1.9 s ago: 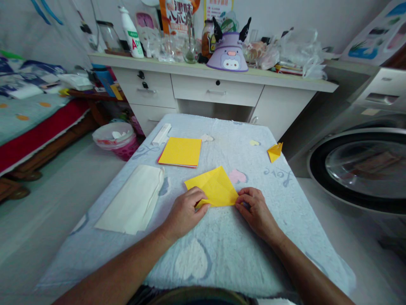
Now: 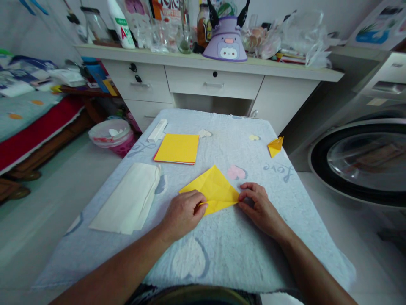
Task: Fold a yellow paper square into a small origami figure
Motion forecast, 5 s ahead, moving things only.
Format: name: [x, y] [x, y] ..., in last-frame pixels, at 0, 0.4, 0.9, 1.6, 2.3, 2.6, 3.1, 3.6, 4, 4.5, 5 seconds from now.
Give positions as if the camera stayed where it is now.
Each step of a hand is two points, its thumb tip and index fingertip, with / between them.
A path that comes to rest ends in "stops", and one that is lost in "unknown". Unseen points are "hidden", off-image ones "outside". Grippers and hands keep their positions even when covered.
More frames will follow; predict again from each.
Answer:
left hand: [203, 205]/[203, 210] [202, 203]/[202, 206] [201, 202]/[201, 205] [202, 204]/[201, 201] [210, 217]/[211, 220] [208, 217]/[211, 219] [203, 210]/[203, 214] [204, 204]/[203, 211] [203, 203]/[201, 209] [203, 201]/[202, 206] [201, 200]/[200, 204]

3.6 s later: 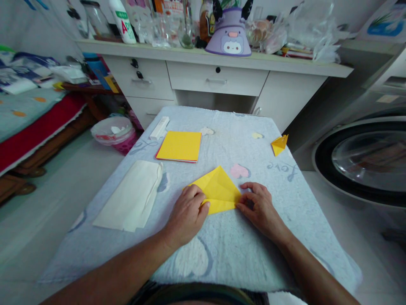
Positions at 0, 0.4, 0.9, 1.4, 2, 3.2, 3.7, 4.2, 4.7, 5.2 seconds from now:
left hand: [206, 202]/[206, 209] [205, 202]/[204, 207] [205, 200]/[204, 204] [204, 199]/[202, 202] [203, 199]/[202, 201] [202, 200]/[202, 198] [210, 211]/[213, 210] [223, 231]/[219, 207] stops

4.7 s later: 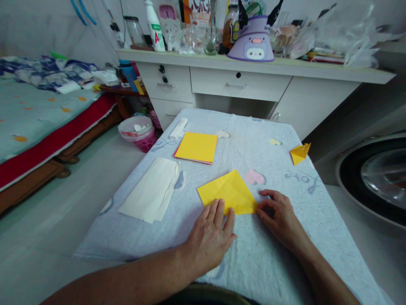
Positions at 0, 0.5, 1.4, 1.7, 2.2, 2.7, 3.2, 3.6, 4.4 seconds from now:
left hand: [235, 236]/[232, 211] [235, 235]/[234, 213] [248, 252]/[250, 217] [247, 250]/[250, 217] [246, 248]/[249, 216] stops
right hand: [259, 209]/[258, 212] [259, 209]/[258, 212] [262, 207]/[259, 211] [268, 216]/[260, 209] [260, 210]/[258, 212] [269, 208]/[262, 203] [255, 208]/[259, 196] [262, 206]/[260, 192] [251, 206]/[257, 185]

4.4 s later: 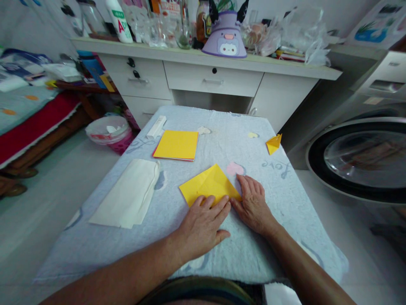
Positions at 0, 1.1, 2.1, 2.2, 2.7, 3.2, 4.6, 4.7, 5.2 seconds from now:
creased yellow paper square: [210, 186] [211, 185] [211, 187] [212, 188] [211, 188] [211, 188] [208, 196] stops
left hand: [231, 234]/[231, 205] [225, 236]/[225, 206] [193, 239]/[199, 216] [192, 238]/[199, 216] [188, 235]/[197, 217] [185, 234]/[195, 217] [182, 216]/[194, 210] [189, 215]/[196, 213] [204, 225]/[203, 229]
right hand: [233, 197]/[237, 177] [238, 219]/[222, 200] [205, 236]/[204, 208] [207, 237]/[205, 208] [231, 230]/[228, 206] [255, 212]/[252, 203] [234, 217]/[227, 209] [233, 218]/[227, 211] [236, 213]/[232, 214]

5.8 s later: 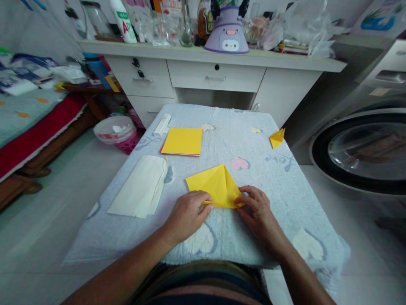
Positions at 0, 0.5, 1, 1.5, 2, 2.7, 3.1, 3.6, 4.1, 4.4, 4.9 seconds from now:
creased yellow paper square: [216, 186] [216, 187] [216, 183] [220, 178] stops
left hand: [209, 205]/[211, 206] [216, 214]/[215, 218] [212, 200]/[212, 203] [217, 203]/[215, 207] [216, 194]/[215, 197] [214, 188]/[211, 189] [213, 186]/[211, 187] [208, 183]/[206, 184] [206, 181]/[206, 183] [206, 181]/[205, 183] [206, 181]/[205, 179]
right hand: [241, 205]/[236, 203] [242, 200]/[237, 200] [243, 203]/[238, 195] [247, 188]/[243, 189] [242, 193]/[241, 192] [240, 194]/[236, 192] [239, 194]/[239, 194] [240, 191]/[239, 194] stops

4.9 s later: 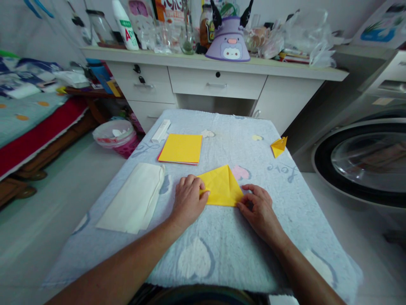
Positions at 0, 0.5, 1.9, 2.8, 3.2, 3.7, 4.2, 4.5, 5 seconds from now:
left hand: [205, 192]/[203, 190] [207, 205]/[213, 203] [224, 223]/[223, 199] [230, 235]/[229, 206] [234, 241]/[231, 207] [237, 242]/[233, 208] stops
right hand: [240, 203]/[240, 208] [240, 203]/[240, 207] [240, 202]/[240, 206] [240, 202]/[241, 207] [241, 202]/[241, 206] [254, 213]/[249, 209] [241, 232]/[231, 210] [239, 235]/[232, 211] [252, 224]/[242, 208]

